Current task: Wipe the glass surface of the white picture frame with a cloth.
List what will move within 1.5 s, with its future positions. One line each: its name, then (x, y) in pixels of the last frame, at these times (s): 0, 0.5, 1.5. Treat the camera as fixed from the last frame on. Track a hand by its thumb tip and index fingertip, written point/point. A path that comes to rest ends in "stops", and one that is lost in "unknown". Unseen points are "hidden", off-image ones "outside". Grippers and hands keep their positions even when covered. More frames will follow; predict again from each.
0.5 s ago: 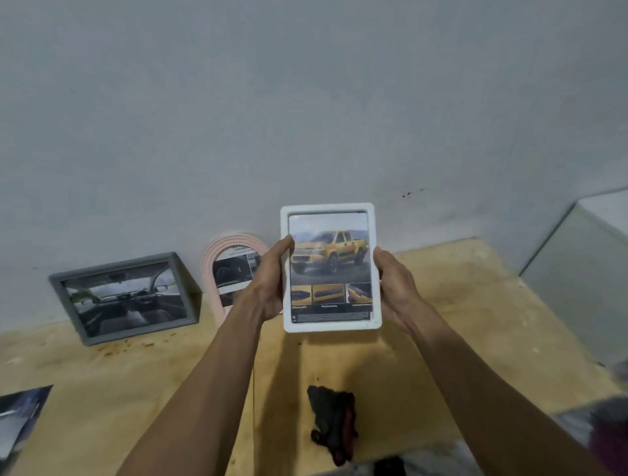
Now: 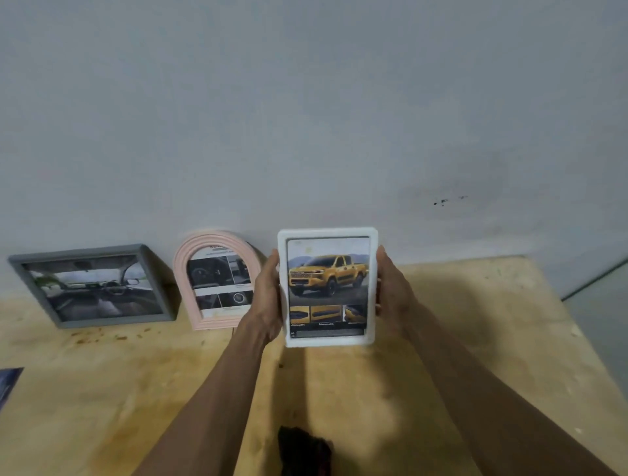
left hand: (277, 249)/(309, 263) (288, 252)/(312, 272) (290, 263)/(310, 281)
right hand: (383, 251)/(346, 269) (358, 247)/(338, 262) (361, 258)/(345, 262)

